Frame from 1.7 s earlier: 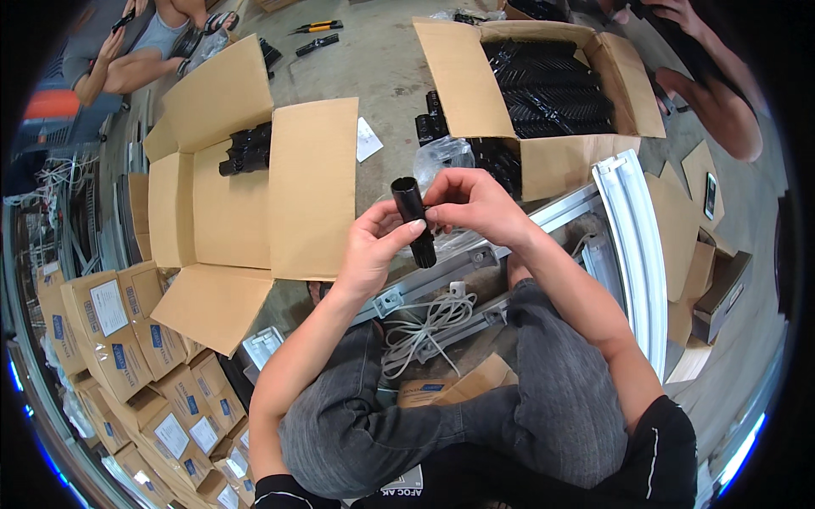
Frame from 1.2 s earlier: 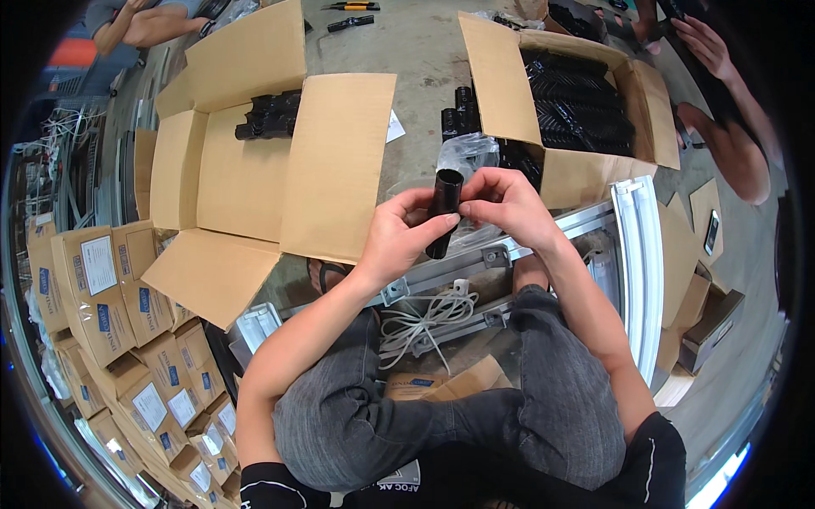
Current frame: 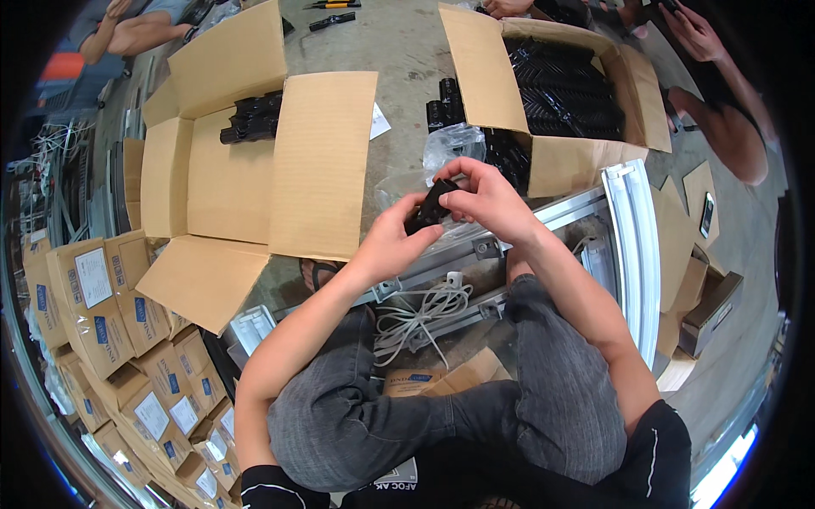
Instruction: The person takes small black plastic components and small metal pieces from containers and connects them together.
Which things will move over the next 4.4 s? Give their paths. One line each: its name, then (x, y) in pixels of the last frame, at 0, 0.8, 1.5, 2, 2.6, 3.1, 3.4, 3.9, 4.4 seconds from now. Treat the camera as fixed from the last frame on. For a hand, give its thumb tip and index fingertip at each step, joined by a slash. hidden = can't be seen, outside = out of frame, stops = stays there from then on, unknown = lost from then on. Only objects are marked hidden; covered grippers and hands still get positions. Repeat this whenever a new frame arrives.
black tubular pipe joint: (430, 207) (381, 193) (389, 204) (390, 197) (410, 188) stops
left hand: (440, 229)/(434, 203) (390, 190)/(398, 172) (395, 207)/(402, 189) (397, 200)/(397, 183) (424, 201)/(413, 178) (420, 201)/(406, 173) stops
right hand: (444, 199)/(438, 186) (422, 211)/(422, 209) (415, 221)/(415, 221) (424, 195)/(427, 192) (433, 186)/(435, 177) (429, 185)/(430, 176) (430, 187)/(431, 175) (431, 189)/(435, 178) (428, 187)/(435, 182)

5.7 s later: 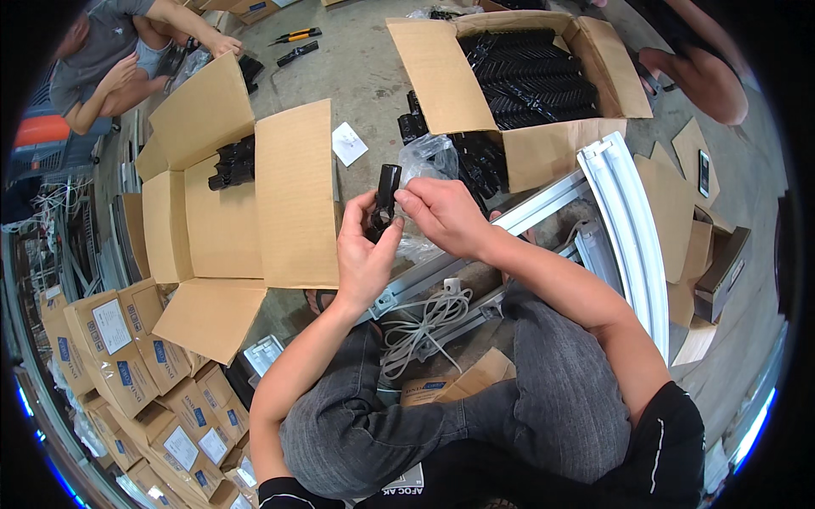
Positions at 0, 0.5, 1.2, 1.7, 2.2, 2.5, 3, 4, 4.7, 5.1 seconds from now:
black tubular pipe joint: (383, 209) (383, 209) (401, 239) (501, 199) (490, 169) (482, 164) hidden hidden hidden hidden
black tubular pipe joint: hidden hidden hidden hidden hidden hidden hidden (238, 194) (251, 226) (248, 229)
left hand: (399, 221)/(382, 195) (399, 221)/(385, 198) (408, 235)/(412, 228) (399, 217)/(406, 218) (409, 225)/(411, 221) (414, 232)/(410, 219) (209, 199)/(201, 188) (235, 214)/(229, 193) (265, 244)/(245, 240) (261, 241)/(250, 243)
right hand: (399, 206)/(411, 200) (399, 209)/(412, 209) (423, 225)/(398, 205) (494, 205)/(502, 203) (478, 149)/(485, 157) (477, 169)/(488, 145) (469, 177)/(472, 173) unknown

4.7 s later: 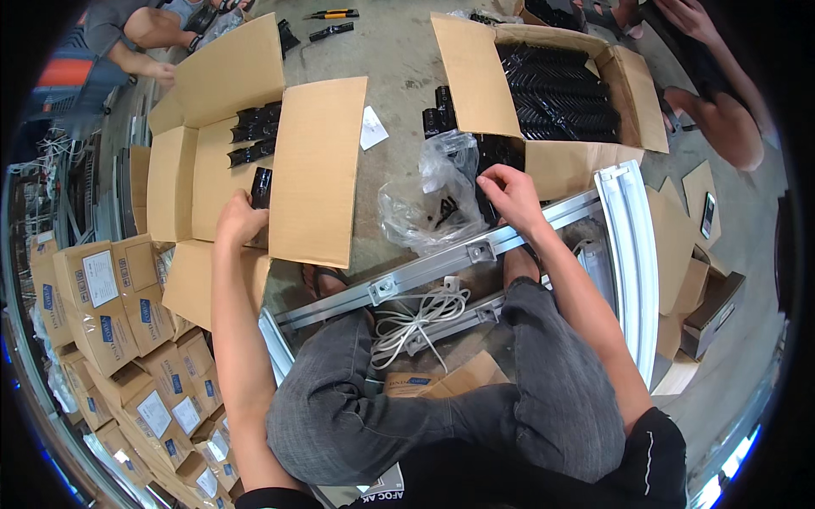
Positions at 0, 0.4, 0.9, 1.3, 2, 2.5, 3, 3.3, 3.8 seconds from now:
black tubular pipe joint: (260, 195) (255, 197) (252, 198) (252, 197) (381, 182) (427, 196) (432, 200) (433, 206) (439, 211)
left hand: (271, 214)/(251, 207) (267, 211)/(255, 211) (262, 211)/(251, 212) (259, 209)/(252, 210) (376, 201)/(392, 170) (422, 197)/(427, 191) (424, 204)/(426, 182) (425, 211)/(427, 186) (438, 242)/(436, 228)
right hand: (481, 181)/(483, 183) (456, 205)/(450, 203) (444, 210)/(447, 208) (441, 193)/(436, 196) (443, 158)/(436, 177) (441, 168)/(439, 188) (442, 170)/(448, 191) (444, 173)/(452, 194) (448, 177)/(437, 191)

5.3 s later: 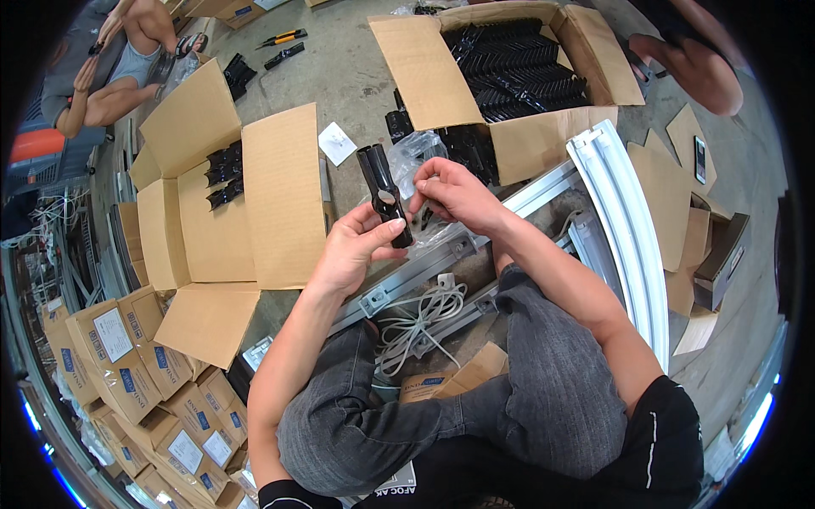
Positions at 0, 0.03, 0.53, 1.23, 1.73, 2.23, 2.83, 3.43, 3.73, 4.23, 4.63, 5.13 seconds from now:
black tubular pipe joint: (385, 196) (385, 196) (382, 195) (378, 197) (373, 197) (370, 195) (370, 196) (369, 195) (377, 196) (410, 202) (411, 211) (377, 209)
small black screw: hidden hidden (431, 180) (410, 188) (401, 201) (398, 205) (395, 207) (394, 204) hidden hidden hidden hidden
left hand: (398, 223)/(399, 205) (398, 224)/(399, 205) (396, 224)/(394, 203) (397, 231)/(393, 200) (393, 231)/(388, 199) (394, 229)/(387, 197) (393, 231)/(385, 200) (393, 231)/(385, 195) (395, 227)/(387, 199) (401, 228)/(388, 203) (401, 243)/(410, 234) (361, 239)/(367, 223)
right hand: (419, 190)/(412, 183) (420, 191)/(413, 186) (422, 190)/(415, 178) (414, 190)/(395, 189) (410, 201)/(407, 191) (408, 206)/(412, 200) (403, 212)/(403, 205) (403, 210)/(399, 202) (403, 209)/(402, 203) (404, 209)/(410, 200) (408, 213)/(405, 200) (423, 141)/(393, 181)

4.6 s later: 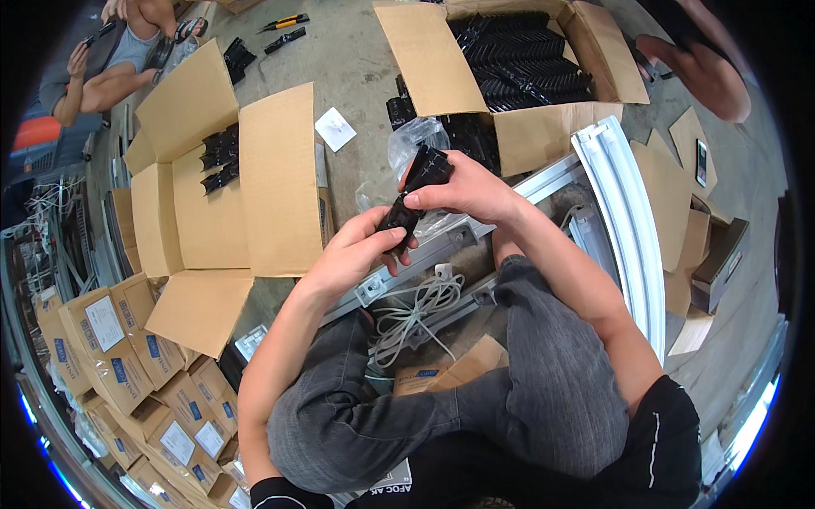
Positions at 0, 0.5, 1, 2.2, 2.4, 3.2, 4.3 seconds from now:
black tubular pipe joint: (411, 199) (377, 194) (359, 170) (354, 164) (358, 161) (362, 166) (363, 166)
left hand: (401, 230)/(410, 222) (359, 226)/(366, 209) (341, 210)/(349, 202) (335, 185)/(347, 187) (339, 183)/(351, 185) (346, 186)/(355, 189) (348, 187)/(357, 191)
right hand: (408, 200)/(406, 187) (427, 126)/(394, 167) (414, 209)/(409, 208) (382, 189)/(369, 183) (381, 193)/(376, 179) (374, 200)/(375, 185) (375, 201)/(380, 187)

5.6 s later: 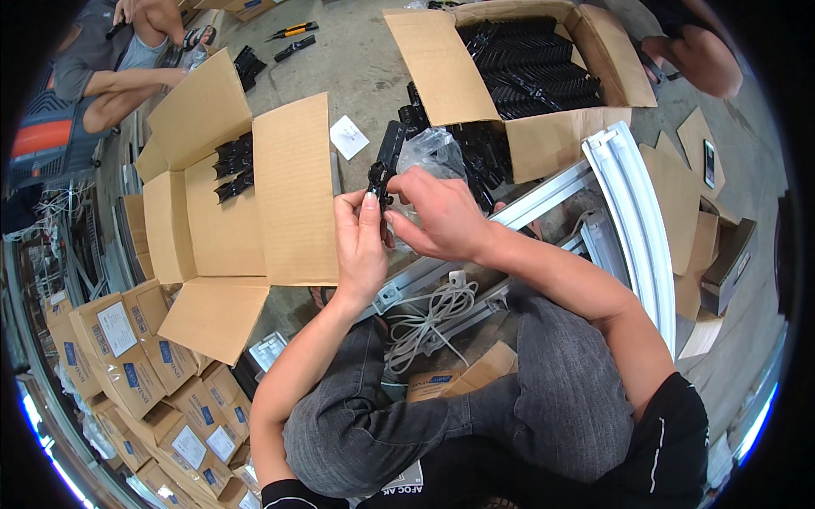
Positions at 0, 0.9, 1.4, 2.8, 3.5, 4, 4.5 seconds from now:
black tubular pipe joint: (382, 176) (392, 178) (419, 196) (416, 226) (418, 229) (413, 226) (404, 221)
left hand: (370, 198)/(374, 199) (362, 196)/(376, 203) (388, 205)/(422, 211) (417, 229)/(418, 209) (418, 229)/(419, 211) (412, 222)/(417, 213) (396, 212)/(406, 203)
right hand: (392, 214)/(400, 196) (410, 172)/(421, 170) (430, 168)/(417, 162) (404, 206)/(428, 204) (404, 205)/(431, 207) (439, 167)/(432, 161) (433, 168)/(427, 169)

